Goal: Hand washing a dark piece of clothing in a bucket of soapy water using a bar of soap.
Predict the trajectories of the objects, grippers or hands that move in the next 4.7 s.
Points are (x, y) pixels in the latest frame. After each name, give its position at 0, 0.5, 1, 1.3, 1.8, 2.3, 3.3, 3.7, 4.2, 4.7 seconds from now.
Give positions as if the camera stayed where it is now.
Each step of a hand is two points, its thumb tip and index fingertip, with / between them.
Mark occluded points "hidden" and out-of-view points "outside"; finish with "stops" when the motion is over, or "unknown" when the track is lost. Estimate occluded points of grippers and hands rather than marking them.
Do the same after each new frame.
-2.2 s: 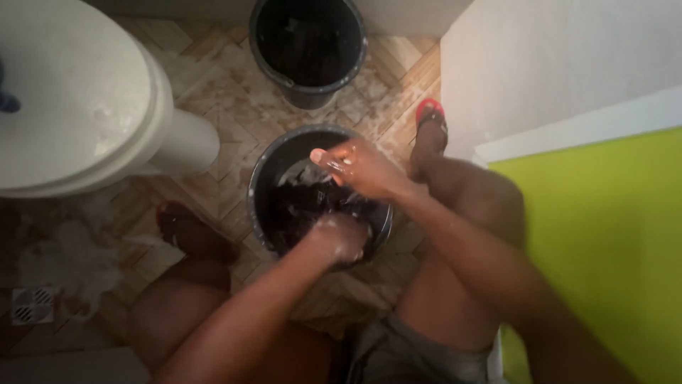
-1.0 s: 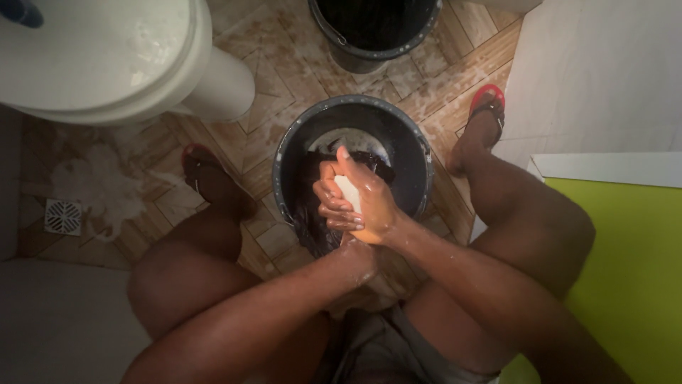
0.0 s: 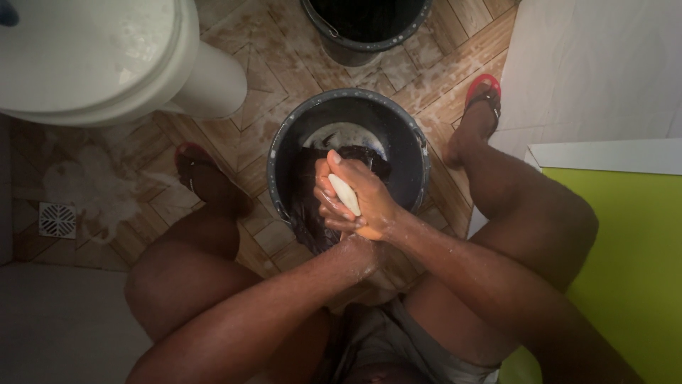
white bar of soap: (344, 194) (341, 187) (343, 195) (345, 196) (346, 195) (344, 197) (343, 194) (326, 190) (347, 191) (334, 179)
right hand: (334, 152)/(333, 193) (330, 154)/(328, 174) (325, 164)/(333, 185) (327, 163)/(334, 186) (329, 157)/(338, 191) (328, 159)/(338, 194) (327, 156)/(332, 183) (311, 174)/(300, 162) (343, 141)/(343, 192) (321, 154)/(320, 121)

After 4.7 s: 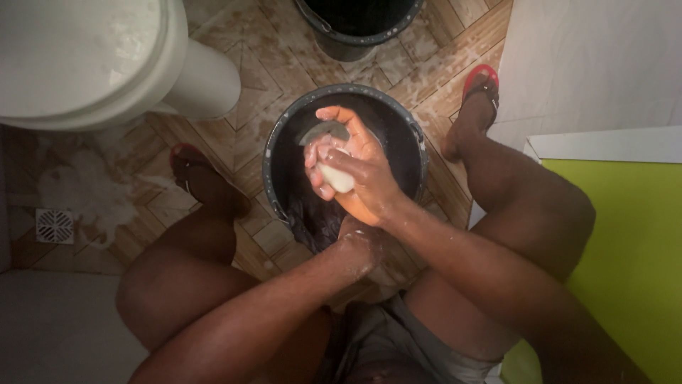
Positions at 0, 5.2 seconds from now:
right hand: (323, 149)/(321, 116) (300, 192)/(314, 195)

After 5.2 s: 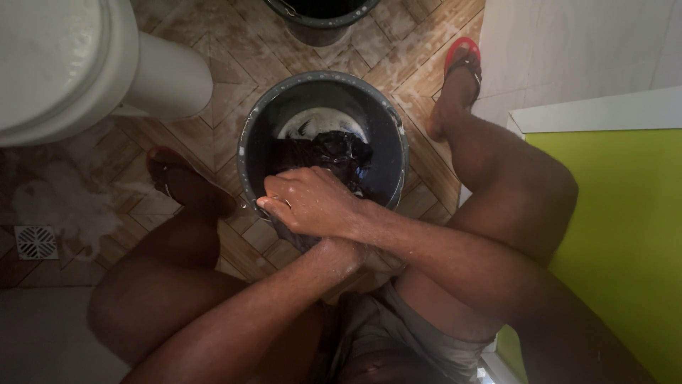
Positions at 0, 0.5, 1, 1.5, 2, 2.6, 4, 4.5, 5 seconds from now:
white bar of soap: hidden hidden hidden (287, 205) (284, 207) (284, 205) (282, 188) (268, 174) (266, 177)
right hand: (263, 202)/(281, 203) (265, 202)/(282, 201) (264, 202)/(281, 202) (262, 204)/(284, 210) (262, 214)/(281, 205) (263, 207)/(274, 194) (275, 150)/(265, 173) (281, 176)/(249, 140) (265, 189)/(246, 156)

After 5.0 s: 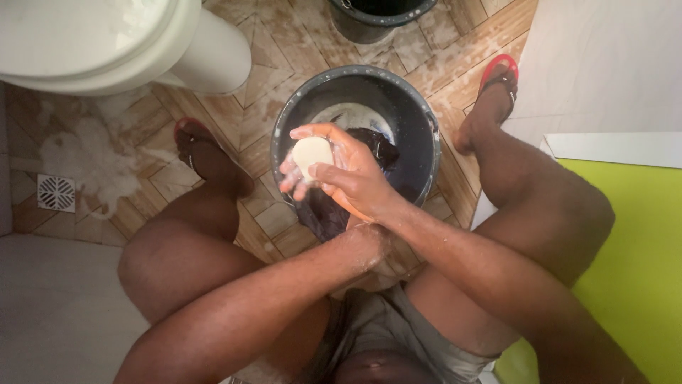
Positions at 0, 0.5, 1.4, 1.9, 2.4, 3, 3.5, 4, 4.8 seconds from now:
white bar of soap: (312, 157) (324, 154) (332, 157) (336, 163) (335, 166) (337, 167) (343, 171) (348, 167) (347, 177)
right hand: (311, 167)/(295, 134) (327, 134)/(308, 139) (316, 149)/(318, 142) (315, 153)/(325, 145) (318, 157)/(318, 151) (339, 130)/(323, 158) (324, 147)/(330, 166) (320, 164)/(337, 162) (338, 134)/(336, 173)

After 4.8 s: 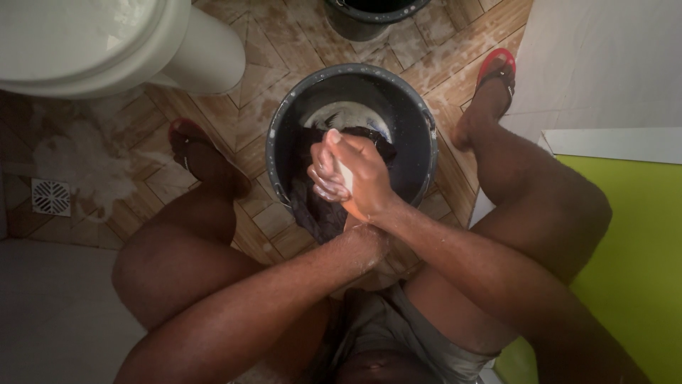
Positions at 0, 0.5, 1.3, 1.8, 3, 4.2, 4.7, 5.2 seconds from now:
white bar of soap: (345, 175) (346, 135) (367, 157) hidden hidden hidden hidden hidden
dark wet garment: hidden (327, 190) (336, 168) (348, 148) (346, 154) (359, 191) stops
right hand: (335, 132)/(334, 172) (341, 92)/(336, 126) (370, 99)/(361, 102) (328, 113)/(316, 91) (338, 67)/(346, 55) (381, 81)/(361, 92) (360, 94)/(352, 96) (364, 89)/(352, 98)

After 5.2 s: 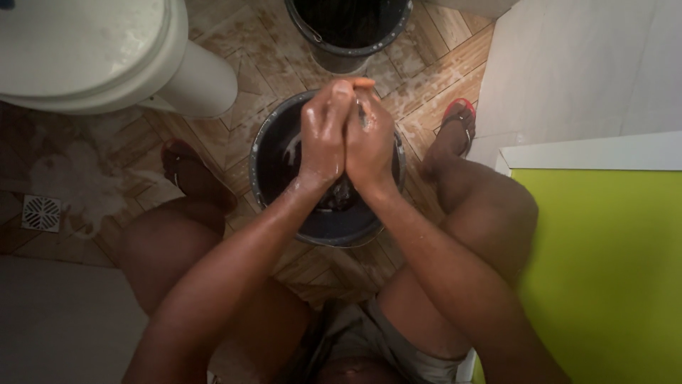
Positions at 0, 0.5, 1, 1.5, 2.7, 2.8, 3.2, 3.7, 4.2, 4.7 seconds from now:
left hand: (340, 88)/(370, 85) (343, 89)/(365, 95) (331, 86)/(362, 86) (331, 87)/(360, 83) (333, 86)/(350, 81) (335, 85)/(352, 81) (336, 85)/(356, 83) (334, 85)/(355, 84) (329, 83)/(346, 82) (333, 86)/(347, 82)
right hand: (346, 97)/(337, 106) (336, 97)/(328, 99) (352, 95)/(333, 105) (349, 93)/(329, 105) (331, 100)/(318, 106) (338, 98)/(321, 109) (333, 99)/(319, 106) (324, 106)/(317, 102) (308, 130)/(314, 88) (320, 122)/(318, 94)

